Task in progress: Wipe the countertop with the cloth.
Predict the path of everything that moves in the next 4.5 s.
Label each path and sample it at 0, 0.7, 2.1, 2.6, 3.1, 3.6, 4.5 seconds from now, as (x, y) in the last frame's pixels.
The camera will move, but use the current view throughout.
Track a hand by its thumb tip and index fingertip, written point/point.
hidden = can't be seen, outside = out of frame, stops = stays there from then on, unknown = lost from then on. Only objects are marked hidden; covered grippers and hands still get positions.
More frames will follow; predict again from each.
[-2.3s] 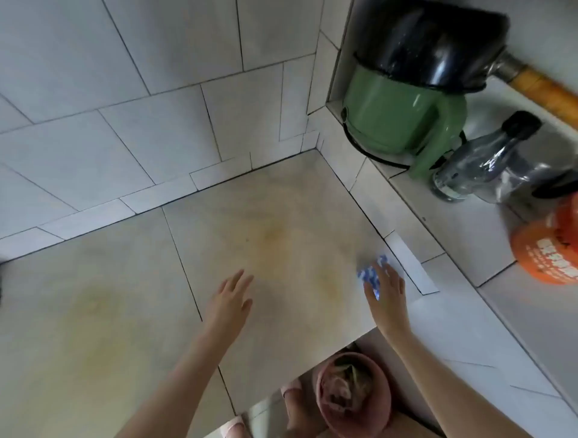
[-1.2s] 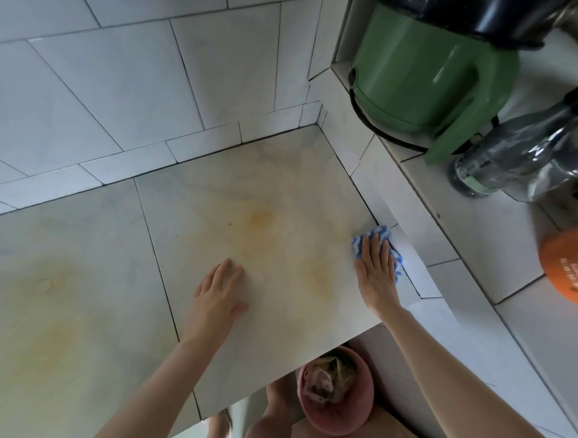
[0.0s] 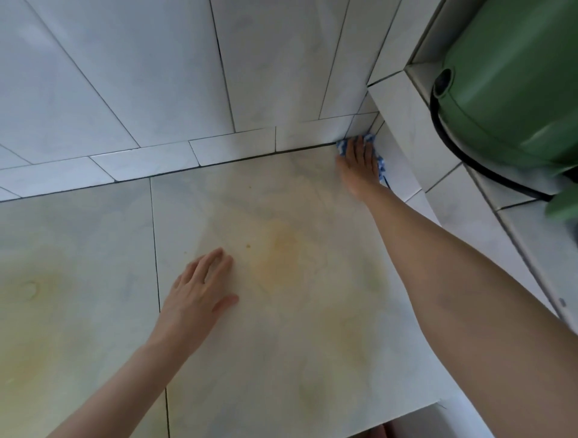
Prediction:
blue and white wavy-striped cloth: (360, 155) (304, 168) (325, 192) (360, 221) (315, 250) (330, 275) (343, 328)
left hand: (236, 294)/(227, 258) (236, 293)/(227, 259) (233, 297)/(225, 260) (231, 289)/(227, 255) (218, 309)/(216, 275) (214, 334)/(208, 295) (209, 348)/(206, 310)
right hand: (345, 157)/(356, 139) (287, 176)/(291, 153) (310, 202)/(309, 176) (352, 239)/(352, 200) (300, 254)/(302, 236) (307, 285)/(314, 256) (320, 332)/(329, 297)

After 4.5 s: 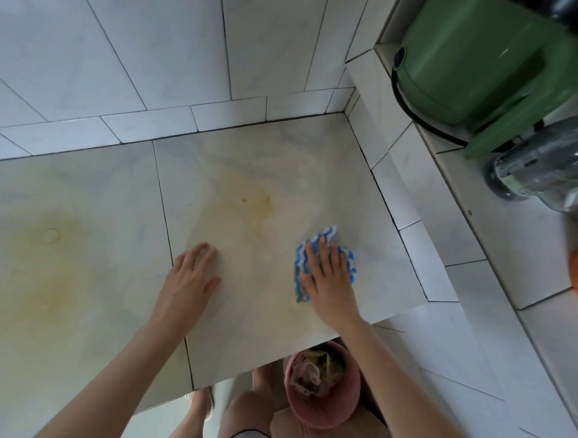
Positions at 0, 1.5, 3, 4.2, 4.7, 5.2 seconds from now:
blue and white wavy-striped cloth: (324, 263) (329, 303) (272, 253) (279, 188) (182, 202) (268, 170)
left hand: (215, 280)/(211, 251) (194, 304)/(192, 272) (147, 273)/(142, 246) (130, 262)/(123, 235) (118, 258)/(118, 234) (120, 247)/(116, 224)
right hand: (306, 266)/(313, 241) (312, 306)/(329, 284) (248, 258)/(268, 229) (259, 192)/(275, 169) (160, 214)/(166, 183) (249, 173)/(264, 151)

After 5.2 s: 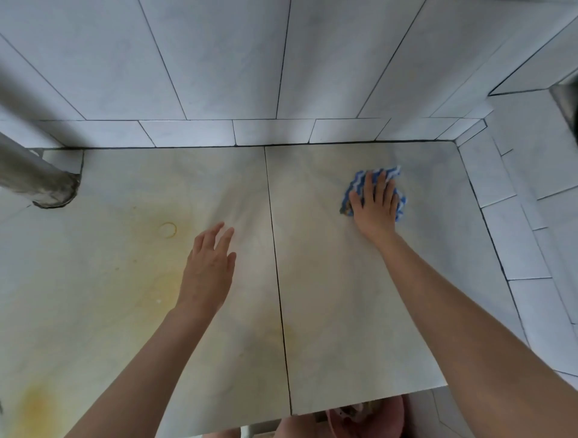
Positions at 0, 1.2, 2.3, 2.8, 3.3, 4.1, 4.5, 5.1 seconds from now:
blue and white wavy-striped cloth: (374, 193) (333, 160) (283, 268) (297, 354) (360, 334) (266, 356) (293, 335) (205, 365)
left hand: (231, 254)/(229, 228) (228, 248)/(228, 225) (228, 250)/(228, 226) (228, 285)/(229, 260) (225, 311)/(228, 283) (163, 361)/(156, 325) (148, 373)/(140, 330) (107, 377)/(105, 329)
right hand: (353, 193)/(371, 173) (311, 155)/(339, 142) (269, 284)/(263, 254) (279, 375)/(274, 337) (339, 340)/(347, 307) (242, 368)/(252, 329) (267, 340)/(285, 307) (174, 378)/(195, 337)

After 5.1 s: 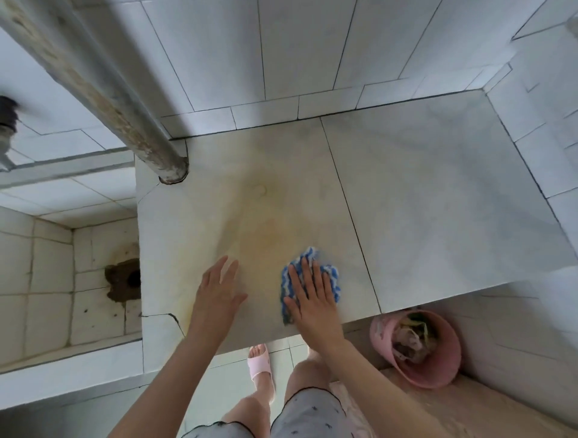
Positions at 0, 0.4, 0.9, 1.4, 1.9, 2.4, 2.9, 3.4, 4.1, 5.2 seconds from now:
blue and white wavy-striped cloth: (309, 283) (335, 274) (312, 283) (335, 259) (265, 260) (325, 206) (259, 224) (310, 179) (245, 229) (254, 169)
left hand: (243, 294)/(234, 262) (228, 298)/(219, 266) (227, 302)/(214, 272) (214, 293)/(202, 268) (202, 287)/(196, 263) (202, 277)/(189, 255) (197, 273)/(190, 255) (196, 272)/(190, 255) (193, 270)/(189, 255) (187, 258)/(180, 244)
right hand: (289, 292)/(296, 265) (315, 281)/(323, 253) (293, 289)/(304, 263) (315, 266)/(328, 238) (246, 272)/(250, 247) (305, 211)/(316, 186) (241, 237)/(246, 219) (293, 189)/(299, 163) (232, 247)/(226, 227) (235, 183)/(238, 161)

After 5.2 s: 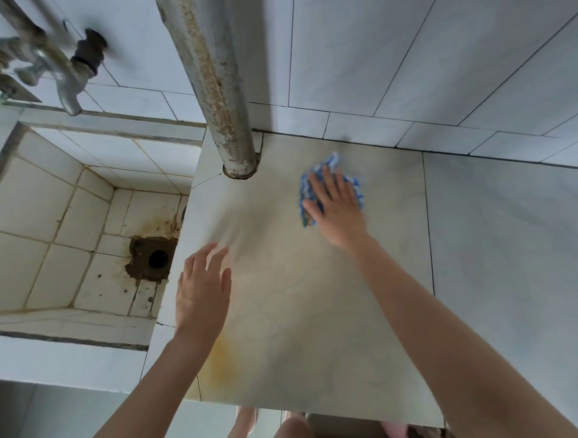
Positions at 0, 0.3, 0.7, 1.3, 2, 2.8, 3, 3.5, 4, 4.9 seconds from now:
blue and white wavy-striped cloth: (331, 190) (403, 171) (336, 162) (280, 181) (261, 298) (273, 303) (289, 327) (277, 360) (231, 312) (225, 296)
left hand: (226, 271)/(224, 251) (227, 272)/(224, 252) (225, 271)/(224, 253) (218, 269)/(219, 250) (200, 298)/(201, 276) (200, 299)/(202, 277) (195, 308)/(198, 284) (163, 336)/(168, 311) (150, 373)/(150, 344) (124, 367)/(112, 340)
right hand: (306, 200)/(313, 174) (382, 171)/(402, 154) (316, 167)/(324, 141) (261, 195)/(261, 167) (244, 318)/(240, 285) (251, 319)/(252, 285) (268, 344)/(269, 308) (248, 369)/(268, 334) (204, 329)/(212, 294) (201, 320)/(206, 284)

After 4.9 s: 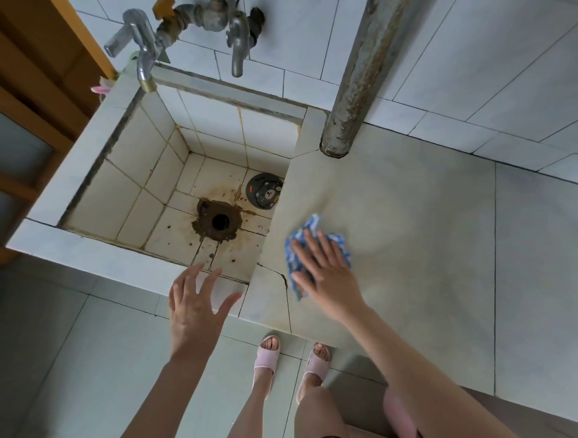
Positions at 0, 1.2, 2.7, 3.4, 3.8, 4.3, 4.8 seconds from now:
blue and white wavy-striped cloth: (316, 253) (322, 307) (268, 295) (326, 286) (332, 286) (336, 275) (351, 262)
left hand: (237, 291)/(218, 272) (221, 290)/(206, 271) (224, 281)/(223, 265) (260, 277)/(262, 259) (328, 336)/(329, 309) (323, 292)/(324, 289) (321, 250)/(329, 246)
right hand: (296, 268)/(297, 241) (300, 316)/(309, 291) (249, 326)/(244, 291) (331, 278)/(324, 253) (358, 309)/(355, 295) (352, 312)/(356, 299) (381, 263)/(384, 263)

